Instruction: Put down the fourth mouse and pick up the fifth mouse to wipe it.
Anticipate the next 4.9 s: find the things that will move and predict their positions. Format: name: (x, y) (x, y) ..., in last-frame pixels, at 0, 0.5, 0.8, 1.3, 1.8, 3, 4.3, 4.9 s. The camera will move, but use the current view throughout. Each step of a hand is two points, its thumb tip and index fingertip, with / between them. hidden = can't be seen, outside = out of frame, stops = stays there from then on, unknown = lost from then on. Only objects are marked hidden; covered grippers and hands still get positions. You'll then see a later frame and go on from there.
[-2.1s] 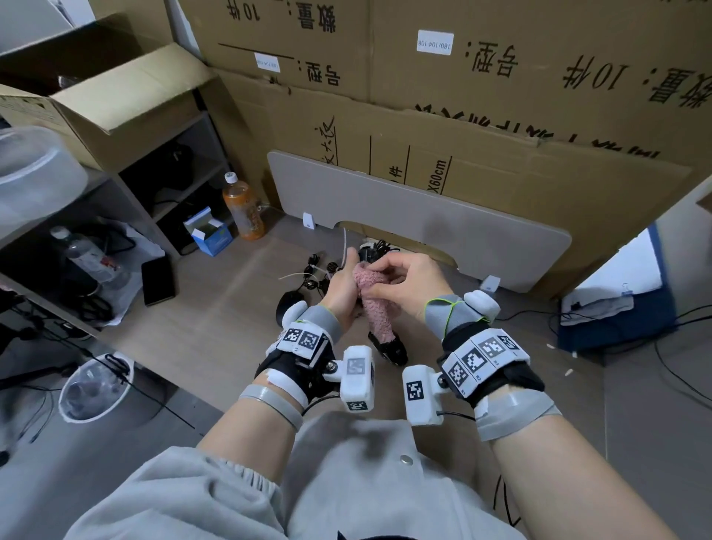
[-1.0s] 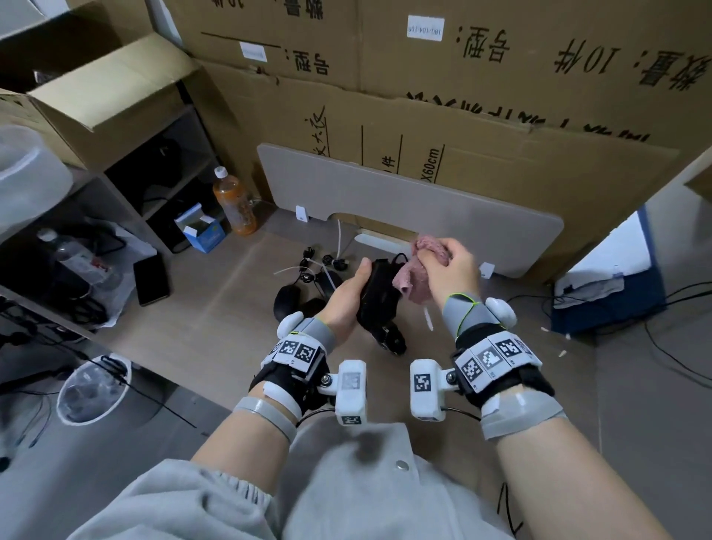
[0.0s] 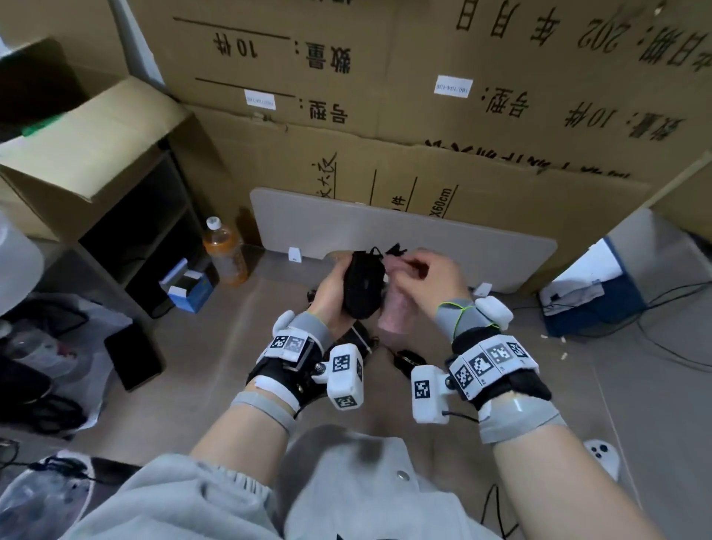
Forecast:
pink cloth: (396, 298) (358, 267) (354, 275) (395, 268) (387, 269) (380, 274) (382, 286) (369, 291)
black wired mouse: (363, 285) (349, 281) (342, 281) (368, 278) (364, 283) (365, 275) (356, 274) (352, 280)
left hand: (349, 254)/(378, 267) (344, 249)/(369, 256) (345, 253)/(372, 259) (368, 248)/(388, 255) (367, 250)/(391, 265) (349, 246)/(383, 264) (340, 249)/(376, 252) (364, 255)/(374, 270)
right hand: (395, 274)/(393, 266) (364, 275)/(364, 260) (353, 273)/(362, 262) (390, 253)/(383, 255) (387, 252)/(388, 254) (372, 277)/(372, 259) (375, 276)/(381, 262) (357, 284)/(358, 269)

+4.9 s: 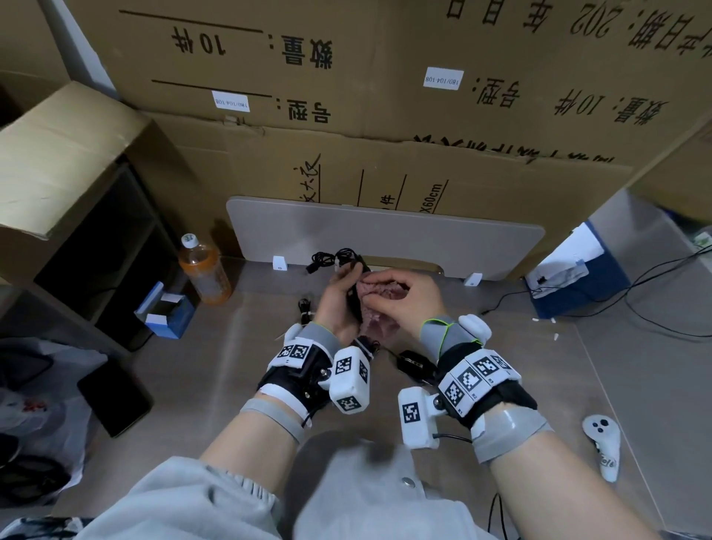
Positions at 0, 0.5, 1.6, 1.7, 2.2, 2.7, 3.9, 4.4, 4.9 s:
pink cloth: (379, 305) (384, 318) (432, 281) (433, 281) (403, 293) (415, 302) (413, 303) (406, 302) (415, 307)
black wired mouse: (355, 292) (359, 283) (379, 288) (387, 287) (384, 292) (381, 292) (384, 302) stops
left hand: (366, 264)/(376, 278) (347, 255)/(370, 268) (390, 289)/(384, 273) (395, 293)/(389, 272) (401, 301)/(398, 271) (393, 290)/(389, 272) (401, 295)/(396, 281) stops
right hand: (365, 299)/(365, 283) (383, 310)/(374, 298) (422, 268)/(427, 268) (421, 268)/(422, 264) (392, 283)/(400, 279) (411, 283)/(408, 271) (404, 282)/(407, 277) (393, 281)/(399, 275) (409, 285)/(411, 280)

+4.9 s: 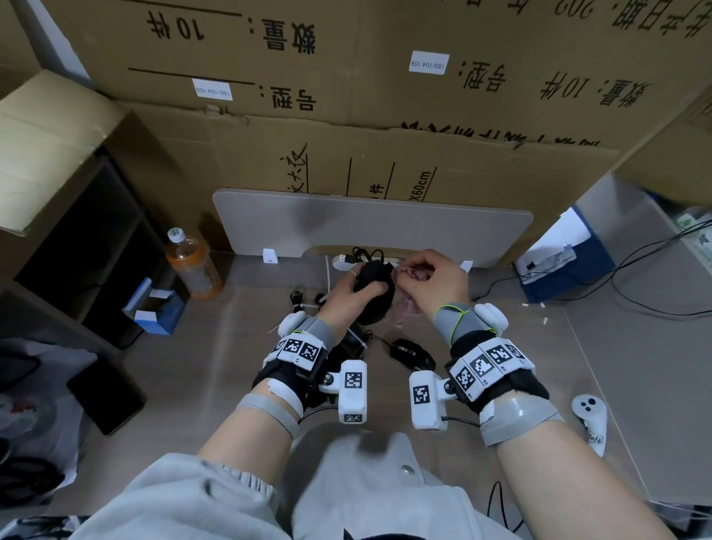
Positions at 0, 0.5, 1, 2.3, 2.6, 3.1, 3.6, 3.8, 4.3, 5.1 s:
pink cloth: (406, 295) (406, 298) (393, 295) (404, 297) (428, 297) (476, 300) (493, 313) (485, 302) (433, 297) (418, 298)
black wired mouse: (375, 292) (375, 293) (371, 289) (376, 294) (397, 294) (442, 296) (460, 310) (454, 302) (398, 293) (379, 297)
left hand: (391, 283)/(387, 270) (388, 287)/(386, 270) (387, 281)/(387, 268) (389, 288)/(388, 271) (415, 286)/(409, 269) (465, 287)/(445, 271) (479, 293)/(467, 284) (464, 295)/(458, 278) (416, 284)/(408, 268) (395, 291)/(385, 273)
right hand: (399, 273)/(401, 268) (397, 277)/(400, 273) (383, 272)/(389, 266) (394, 272)/(399, 268) (413, 274)/(420, 269) (462, 276)/(470, 271) (476, 292)/(482, 286) (473, 278)/(477, 274) (417, 273)/(427, 269) (407, 274)/(410, 271)

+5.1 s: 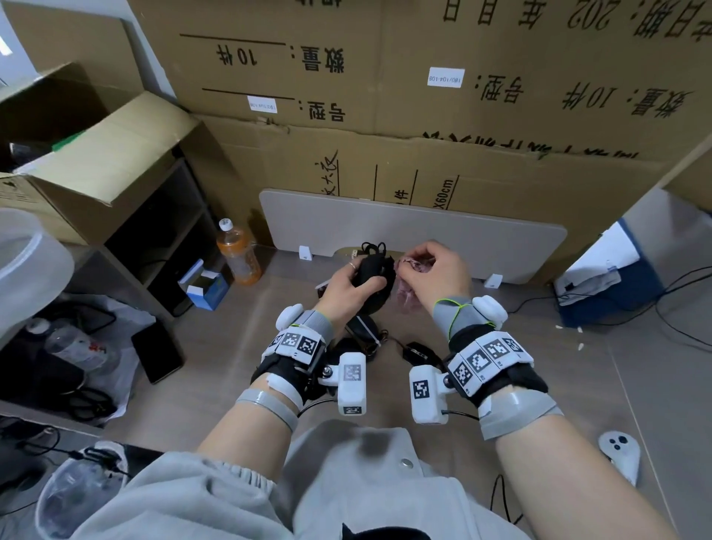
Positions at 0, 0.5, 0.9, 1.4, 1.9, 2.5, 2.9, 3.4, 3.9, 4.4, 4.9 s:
pink cloth: (408, 287) (436, 292) (428, 299) (422, 304) (413, 304) (410, 309) (431, 304) (421, 296) (422, 292) (421, 295) (429, 281)
black wired mouse: (374, 284) (398, 286) (397, 293) (391, 295) (384, 297) (385, 295) (390, 293) (390, 294) (391, 293) (392, 292) (398, 293)
left hand: (387, 279)/(383, 264) (408, 282)/(402, 267) (414, 284)/(410, 272) (407, 284)/(403, 274) (402, 289)/(398, 278) (408, 291)/(399, 276) (400, 290)/(395, 273) (407, 285)/(403, 274) (405, 283)/(400, 274) (411, 282)/(407, 267) (414, 289)/(408, 282)
right hand: (399, 263)/(403, 262) (430, 271)/(431, 270) (414, 274)/(421, 270) (412, 275)/(418, 273) (402, 278)/(407, 276) (401, 285)/(408, 281) (420, 281)/(425, 278) (407, 274)/(411, 268) (413, 270)/(415, 265) (403, 274)/(409, 268) (418, 253)/(425, 255)

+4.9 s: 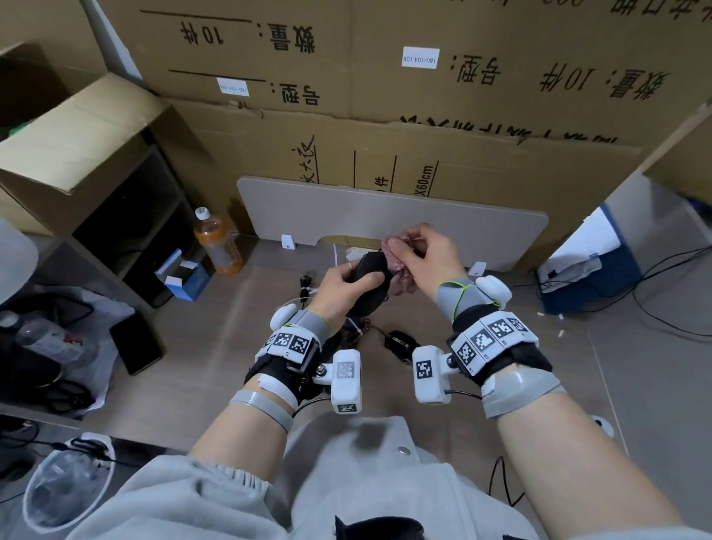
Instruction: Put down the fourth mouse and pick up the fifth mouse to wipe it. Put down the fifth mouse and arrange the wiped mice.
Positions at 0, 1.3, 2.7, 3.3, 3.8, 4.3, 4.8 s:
pink cloth: (399, 269) (438, 291) (338, 300) (315, 329) (321, 324) (344, 336) (348, 342)
black wired mouse: (369, 282) (384, 325) (342, 340) (315, 344) (287, 367) (291, 375) (288, 384)
left hand: (384, 277)/(380, 271) (411, 280)/(421, 307) (308, 293)/(334, 300) (295, 299)/(308, 312) (275, 336)/(266, 327) (295, 332)/(270, 324) (297, 336)/(275, 342)
right hand: (387, 240)/(396, 243) (417, 288)/(422, 274) (334, 300)/(335, 291) (313, 318)/(313, 298) (329, 320)/(322, 315) (345, 320)/(352, 307) (346, 319)/(366, 316)

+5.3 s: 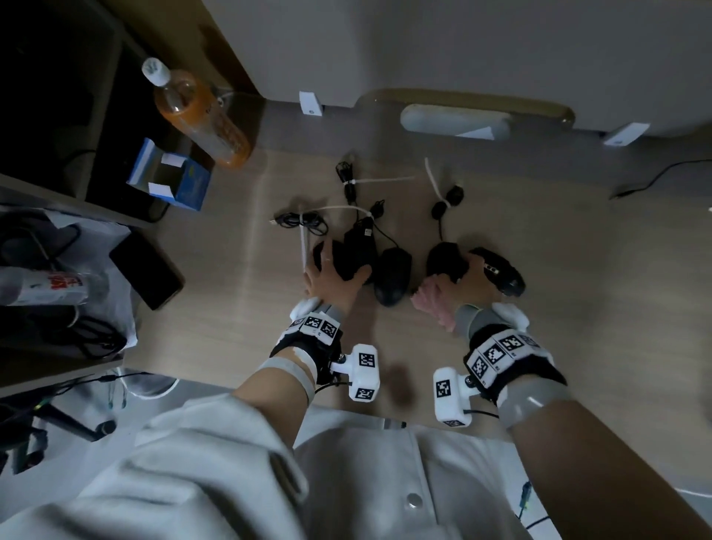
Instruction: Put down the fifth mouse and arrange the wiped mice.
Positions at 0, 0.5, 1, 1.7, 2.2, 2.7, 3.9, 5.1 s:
pink cloth: (433, 301) (431, 331) (470, 328) (489, 323) (503, 329) (586, 256) (514, 309) (496, 268)
black wired mouse: (445, 264) (424, 279) (438, 278) (485, 268) (566, 258) (566, 258) (566, 258) hidden
black wired mouse with white lettering: (498, 271) (498, 271) (486, 280) (505, 272) (527, 280) (606, 204) (526, 264) (528, 299)
left hand: (366, 269)/(326, 242) (400, 297)/(352, 245) (409, 301)/(367, 249) (437, 294)/(400, 241) (467, 295)/(430, 237) (495, 272)/(452, 238) (468, 286)/(423, 238) (493, 291)/(459, 238)
right hand: (442, 275)/(467, 258) (411, 313)/(441, 272) (494, 297)/(504, 276) (486, 292)/(529, 269) (505, 289)/(553, 271) (602, 195)/(593, 242) (506, 291)/(504, 257) (500, 263)/(491, 247)

